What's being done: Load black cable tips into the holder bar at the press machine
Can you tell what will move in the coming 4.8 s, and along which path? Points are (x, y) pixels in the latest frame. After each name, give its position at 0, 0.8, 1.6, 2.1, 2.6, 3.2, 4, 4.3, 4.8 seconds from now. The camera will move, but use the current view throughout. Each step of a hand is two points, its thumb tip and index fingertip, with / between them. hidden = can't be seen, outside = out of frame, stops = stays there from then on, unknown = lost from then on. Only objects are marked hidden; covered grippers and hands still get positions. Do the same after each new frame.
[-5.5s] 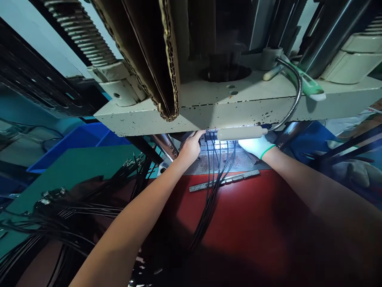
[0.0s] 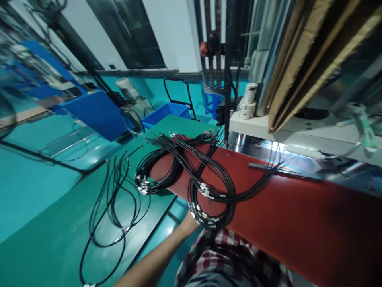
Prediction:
bundle of black cables with metal tips: (197, 182) (193, 187) outside outside outside outside outside outside outside
left hand: (209, 210)/(210, 206) (176, 158)/(178, 163) outside (300, 160)/(307, 166) (294, 167)/(294, 167) (298, 178)/(299, 185) (326, 225)/(321, 220) (316, 209)/(308, 204) (331, 231)/(315, 225)

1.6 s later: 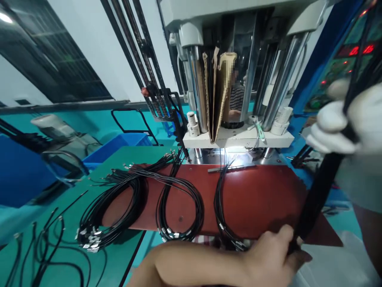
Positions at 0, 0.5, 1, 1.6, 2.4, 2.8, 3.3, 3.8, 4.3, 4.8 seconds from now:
metal holder bar: (232, 169) (232, 169) (232, 169) (232, 169) (232, 169) (232, 169) (232, 169) (232, 169) (235, 169) (251, 175)
bundle of black cables with metal tips: (314, 203) (295, 254) (298, 259) (296, 256) (299, 262) (298, 272) (299, 267) (320, 277) (303, 265) (306, 270)
left hand: (318, 274)/(301, 248) (231, 154)/(239, 157) (234, 160)/(235, 160) (237, 166)/(240, 171) (251, 189)/(248, 188) (250, 183)/(246, 182) (261, 194)/(255, 194) (261, 279)/(254, 273) (242, 171)/(241, 171) (256, 174)/(252, 177)

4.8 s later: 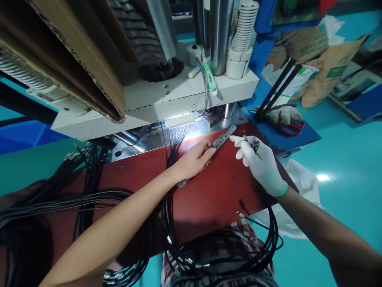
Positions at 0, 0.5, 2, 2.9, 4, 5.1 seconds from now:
metal holder bar: (209, 154) (197, 170) (178, 169) (181, 172) (180, 170) (176, 171)
bundle of black cables with metal tips: (273, 235) (272, 239) (248, 243) (257, 235) (250, 235) (247, 232)
left hand: (215, 149)/(211, 154) (206, 155)/(203, 166) (190, 155)/(187, 166) (193, 159)/(190, 170) (194, 157)/(191, 168) (192, 158)/(188, 169)
right hand: (242, 141)/(235, 145) (222, 158)/(214, 152) (185, 185)/(193, 200) (207, 186)/(210, 183) (188, 186)/(202, 192) (194, 177)/(204, 182)

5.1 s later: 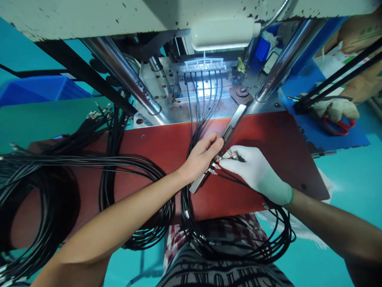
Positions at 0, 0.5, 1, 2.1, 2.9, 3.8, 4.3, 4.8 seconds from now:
metal holder bar: (218, 148) (224, 149) (220, 150) (222, 150) (223, 151) (220, 153) (220, 154) (222, 156)
left hand: (230, 139)/(218, 150) (232, 145)/(222, 153) (231, 142)/(220, 153) (232, 144)/(221, 154) (233, 148)/(222, 155) (233, 145)/(223, 156) (233, 146)/(226, 156) (235, 149)/(224, 157)
right hand: (222, 160)/(232, 167) (221, 162)/(230, 169) (241, 159)/(231, 155) (230, 154)/(238, 165) (234, 149)/(247, 162) (241, 148)/(247, 160) (242, 148)/(245, 159) (244, 150)/(243, 155)

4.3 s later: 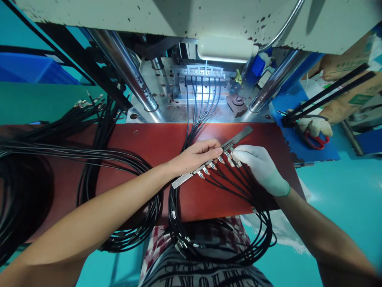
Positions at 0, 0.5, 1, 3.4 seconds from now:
metal holder bar: (213, 157) (215, 159) (216, 159) (221, 144)
metal holder bar: (203, 78) (203, 78) (203, 78) (208, 118)
bundle of black cables with metal tips: (174, 204) (174, 204) (174, 204) (90, 205)
bundle of black cables with metal tips: (265, 225) (264, 227) (259, 233) (261, 213)
left hand: (226, 149)/(218, 159) (227, 153)/(217, 160) (228, 152)/(217, 159) outside
right hand: (234, 152)/(236, 163) (236, 155)/(234, 159) (229, 161)/(231, 167) (196, 122)/(200, 121)

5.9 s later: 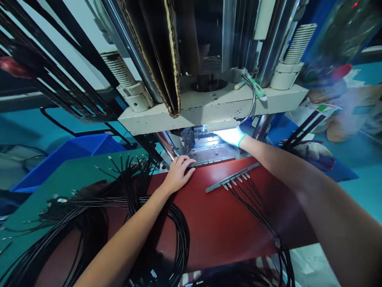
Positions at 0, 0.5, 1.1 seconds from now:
bundle of black cables with metal tips: (278, 242) (278, 242) (292, 249)
left hand: (194, 168)/(195, 162) (195, 168)/(196, 164) (236, 180)/(234, 177)

